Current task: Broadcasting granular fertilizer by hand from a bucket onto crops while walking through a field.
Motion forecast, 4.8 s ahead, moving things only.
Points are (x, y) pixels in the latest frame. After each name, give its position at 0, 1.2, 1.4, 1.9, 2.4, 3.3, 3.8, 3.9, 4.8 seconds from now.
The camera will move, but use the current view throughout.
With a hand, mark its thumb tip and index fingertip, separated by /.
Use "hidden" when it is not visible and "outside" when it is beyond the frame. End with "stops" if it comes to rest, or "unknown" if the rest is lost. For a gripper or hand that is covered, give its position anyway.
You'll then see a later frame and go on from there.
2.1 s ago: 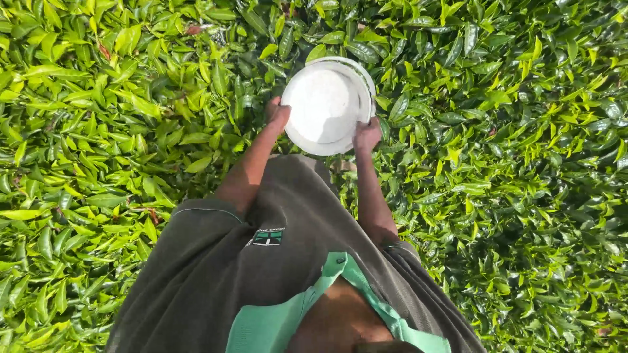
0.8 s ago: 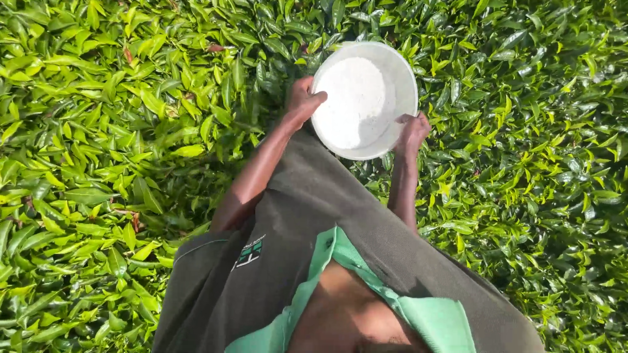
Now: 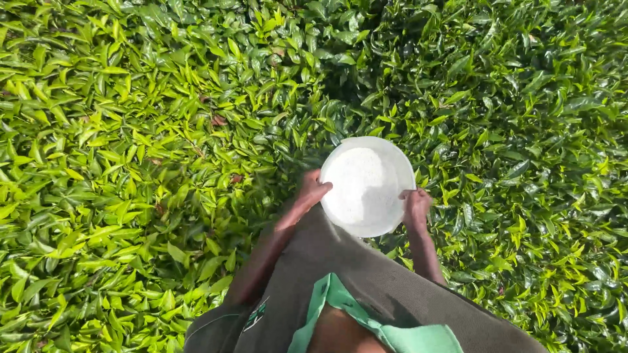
white plastic bucket of fertilizer: (367, 186) (471, 74) (465, 80) (459, 84) (452, 94) (452, 80) (443, 98) (443, 96) outside
left hand: (331, 188)/(330, 180) (428, 71)/(426, 60) (430, 80)/(431, 73) (429, 81)/(428, 75) (429, 95)/(427, 86) (425, 79)/(423, 72) (426, 76)/(422, 70) (424, 76)/(419, 71) outside
right hand: (403, 195)/(403, 193) (498, 107)/(508, 104) (500, 104)/(507, 97) (452, 97)/(447, 106) (458, 36)/(452, 39) (509, 21)/(531, 13) (465, 121)/(467, 130) (462, 122)/(465, 132) (527, 10)/(539, 12)

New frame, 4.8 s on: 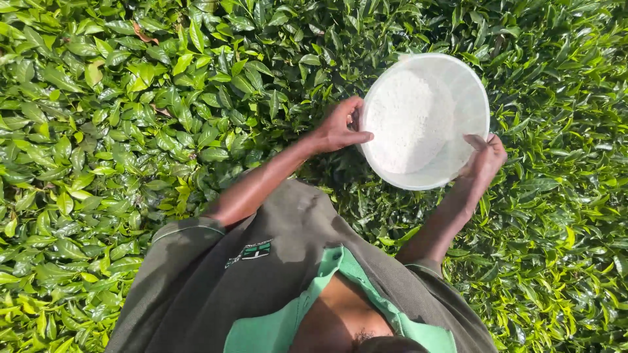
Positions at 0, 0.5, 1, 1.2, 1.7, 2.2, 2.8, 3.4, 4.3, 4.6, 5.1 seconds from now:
white plastic bucket of fertilizer: (424, 122) (401, 97) (388, 91) (394, 83) (399, 89) (393, 61) (406, 51) (401, 58) (395, 49) (392, 40) outside
left hand: (372, 140)/(366, 124) (363, 97)/(363, 86) (360, 80)/(358, 68) (363, 74)/(363, 61) (374, 74)/(370, 69) (375, 80)/(362, 81) (382, 73)/(376, 75) (375, 66)/(369, 67) (358, 59)/(353, 61) (355, 48)/(349, 50) outside/(345, 4)
right hand: (464, 142)/(478, 147) (424, 114)/(429, 117) (406, 110)/(414, 109) (407, 109)/(417, 106) (417, 111)/(426, 106) (418, 86)/(425, 81) (397, 70)/(394, 73) (422, 56)/(438, 39) (426, 33)/(431, 40) (420, 23)/(426, 29) outside

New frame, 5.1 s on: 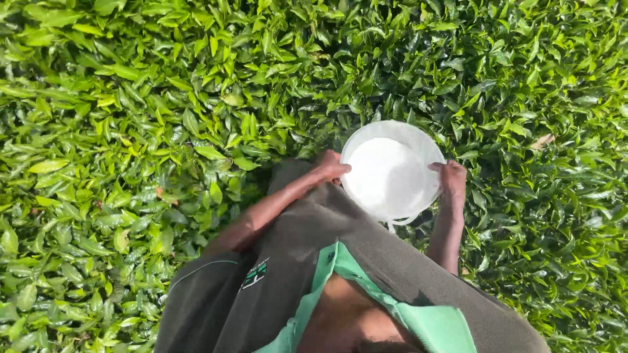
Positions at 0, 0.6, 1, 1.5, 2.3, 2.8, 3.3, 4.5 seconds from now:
white plastic bucket of fertilizer: (392, 171) (412, 130) (450, 96) (493, 63) (449, 60) (444, 63) (444, 45) outside
left hand: (348, 173)/(343, 171) (379, 111)/(369, 112) (412, 83)/(412, 75) (456, 68)/(454, 60) (414, 69)/(410, 62) (409, 71)/(406, 65) (407, 45)/(406, 40) outside
right hand: (427, 172)/(434, 171) (446, 160)/(454, 157) (491, 125)/(500, 124) (529, 77)/(541, 70) outside (453, 48)/(446, 52) outside outside

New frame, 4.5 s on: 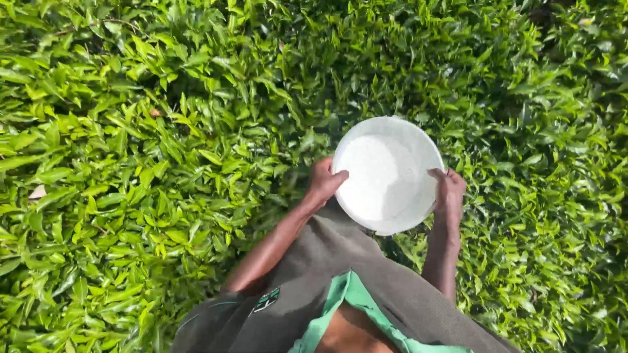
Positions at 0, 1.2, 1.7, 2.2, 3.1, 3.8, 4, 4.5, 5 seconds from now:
white plastic bucket of fertilizer: (388, 175) (348, 13) (347, 21) (336, 26) (347, 28) (336, 37) (331, 39) (323, 0) outside
left hand: (349, 174)/(345, 168) (328, 41)/(314, 33) (327, 48)/(316, 40) (317, 56)/(304, 47) (326, 56)/(317, 47) (311, 64)/(304, 57) (303, 56)/(299, 50) outside/(284, 3) outside
right hand: (429, 174)/(435, 176) (347, 27)/(351, 28) outside (337, 26)/(336, 34) (355, 31)/(354, 14) (362, 19)/(363, 1) (361, 29)/(367, 34) outside outside

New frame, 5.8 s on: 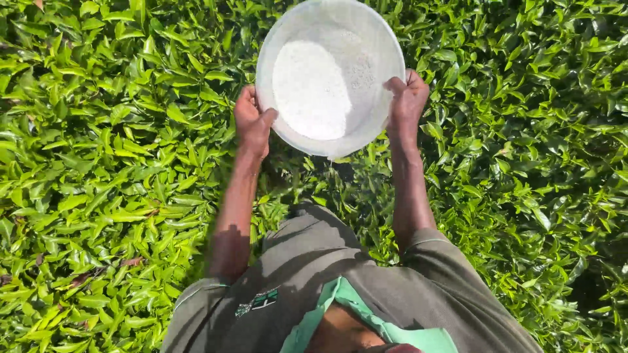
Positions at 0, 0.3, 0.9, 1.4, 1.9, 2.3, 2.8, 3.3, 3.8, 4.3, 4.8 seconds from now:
white plastic bucket of fertilizer: (330, 77) (298, 34) (295, 103) (283, 108) (284, 106) (286, 106) (303, 83) outside outside outside outside
left hand: (278, 114)/(267, 93) (263, 74)/(253, 54) (260, 126)/(256, 107) (245, 130)/(242, 108) (246, 134)/(246, 113) (250, 132)/(250, 111) (266, 102)/(267, 85) outside outside outside outside
right hand: (388, 85)/(394, 86) (347, 45)/(351, 34) (296, 111)/(305, 111) (373, 107)/(367, 108) (285, 114)/(295, 116) (349, 43)/(339, 47) (344, 81)/(352, 84) outside outside (321, 11)/(324, 14) outside

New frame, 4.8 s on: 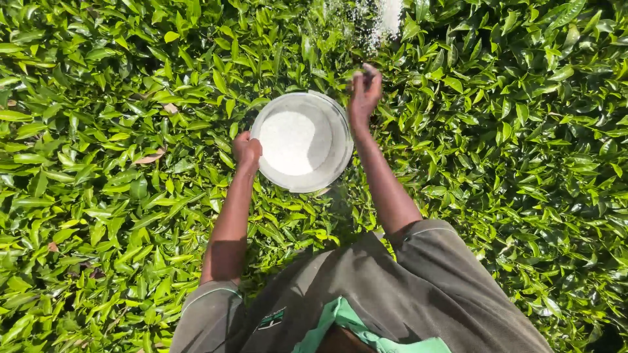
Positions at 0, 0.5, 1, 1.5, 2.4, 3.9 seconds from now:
white plastic bucket of fertilizer: (300, 142) (295, 136) (298, 138) (294, 147) (189, 169) (194, 166)
left hand: (255, 147)/(258, 138) (256, 155)/(253, 141) (267, 165)/(265, 149) (257, 176)/(254, 158) (177, 210)/(169, 202) (187, 208)/(176, 199)
right hand: (356, 71)/(358, 69) (297, 132)/(298, 139) (328, 84)/(337, 66) (336, 132)/(342, 134) (228, 134)/(222, 129) (206, 168)/(215, 155)

